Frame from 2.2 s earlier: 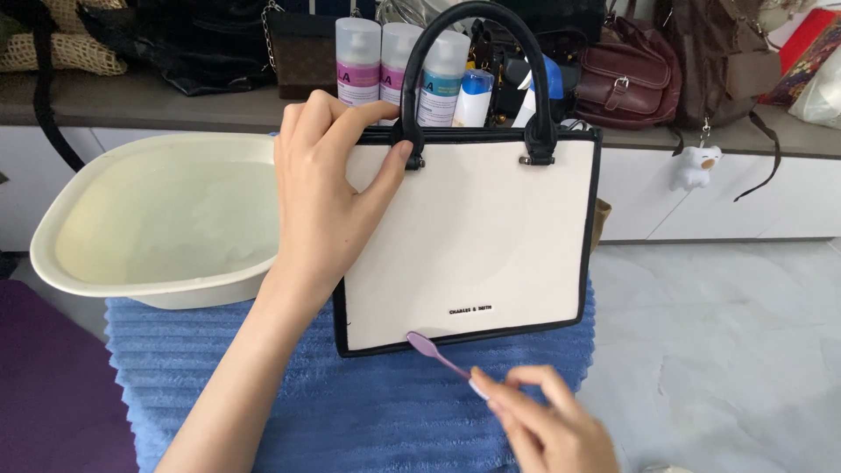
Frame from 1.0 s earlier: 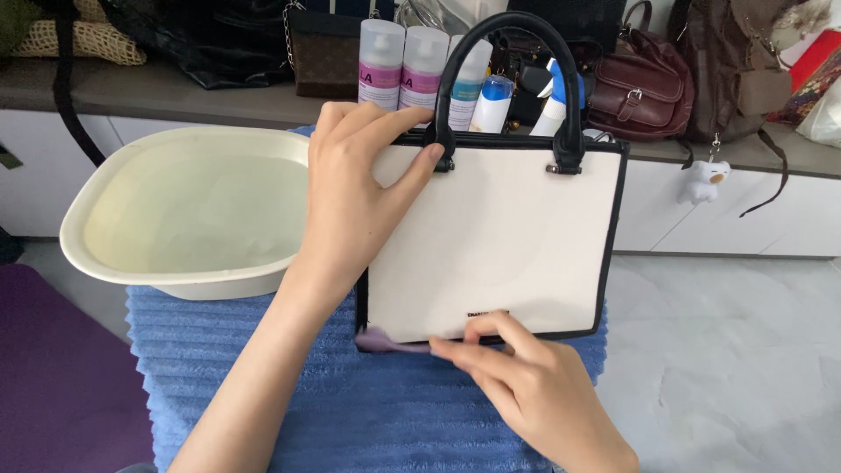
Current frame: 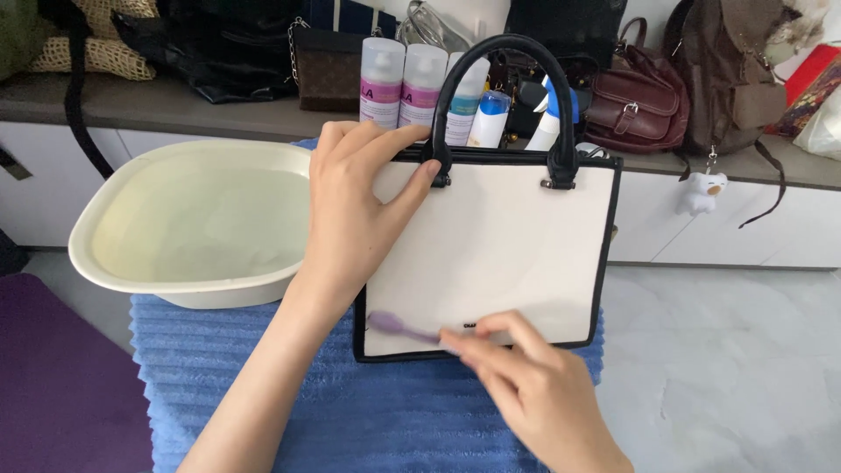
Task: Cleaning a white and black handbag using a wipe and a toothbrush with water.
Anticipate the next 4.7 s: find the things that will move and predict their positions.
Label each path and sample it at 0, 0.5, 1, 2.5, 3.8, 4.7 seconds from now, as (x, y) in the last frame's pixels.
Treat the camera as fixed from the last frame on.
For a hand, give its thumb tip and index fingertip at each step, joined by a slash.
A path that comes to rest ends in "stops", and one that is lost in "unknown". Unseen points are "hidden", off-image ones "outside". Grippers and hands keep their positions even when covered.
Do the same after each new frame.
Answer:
purple toothbrush: (423, 336) (421, 356) (440, 348) (509, 235) (505, 292) (577, 314)
right hand: (478, 354)/(443, 334) (479, 370)/(444, 351) (494, 369)/(462, 349) (531, 286)/(520, 253) (534, 339)/(521, 310) (594, 361)/(588, 334)

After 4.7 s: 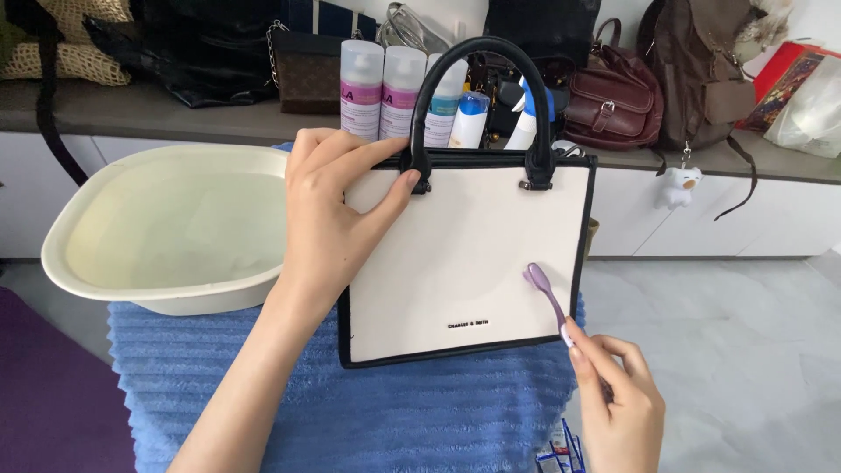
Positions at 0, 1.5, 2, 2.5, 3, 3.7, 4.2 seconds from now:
purple toothbrush: (556, 307) (542, 368) (562, 369) (546, 370) (520, 365) (508, 355) (530, 332)
right hand: (573, 353)/(567, 327) (564, 408)/(557, 381) (580, 413)/(575, 387) (564, 417)/(559, 387) (548, 410)/(540, 379) (539, 401)/(526, 371) (557, 374)/(548, 345)

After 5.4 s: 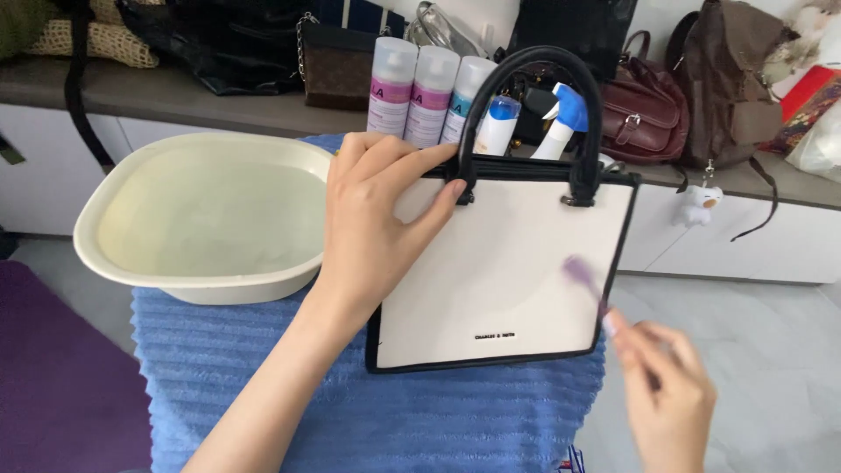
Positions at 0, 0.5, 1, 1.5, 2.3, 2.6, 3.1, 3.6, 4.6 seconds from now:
purple toothbrush: (599, 300) (620, 276) (634, 260) (601, 274) (596, 268) (588, 260) (629, 240) (543, 282) (514, 218)
right hand: (628, 345)/(618, 320) (644, 318)/(638, 296) (648, 308)/(645, 282) (634, 318)/(626, 293) (629, 307)/(618, 281) (622, 300)/(614, 272) (650, 288)/(641, 262) (591, 325)/(570, 295) (553, 273)/(540, 238)

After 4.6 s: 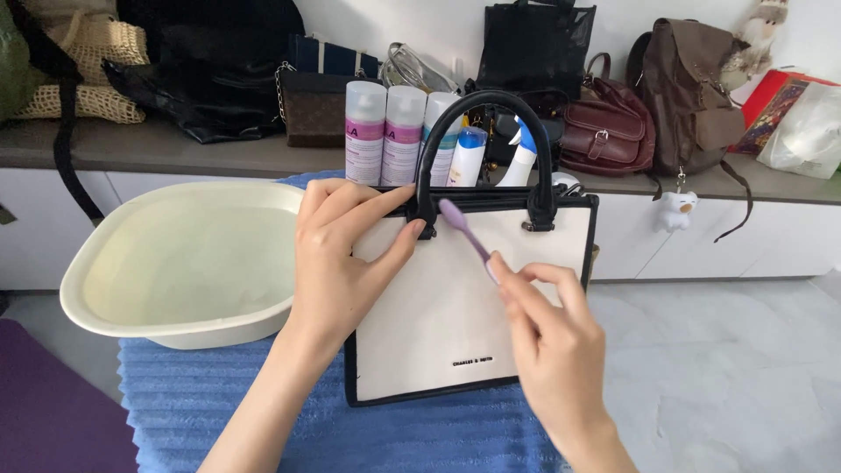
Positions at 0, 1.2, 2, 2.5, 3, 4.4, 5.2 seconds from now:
purple toothbrush: (477, 244) (477, 248) (430, 325) (426, 343) (526, 300) (539, 303) (527, 305)
right hand: (518, 292)/(501, 261) (515, 304)/(499, 269) (484, 359)/(455, 331) (481, 374)/(452, 351) (559, 341)/(544, 314) (573, 347)/(557, 323) (559, 353)/(540, 325)

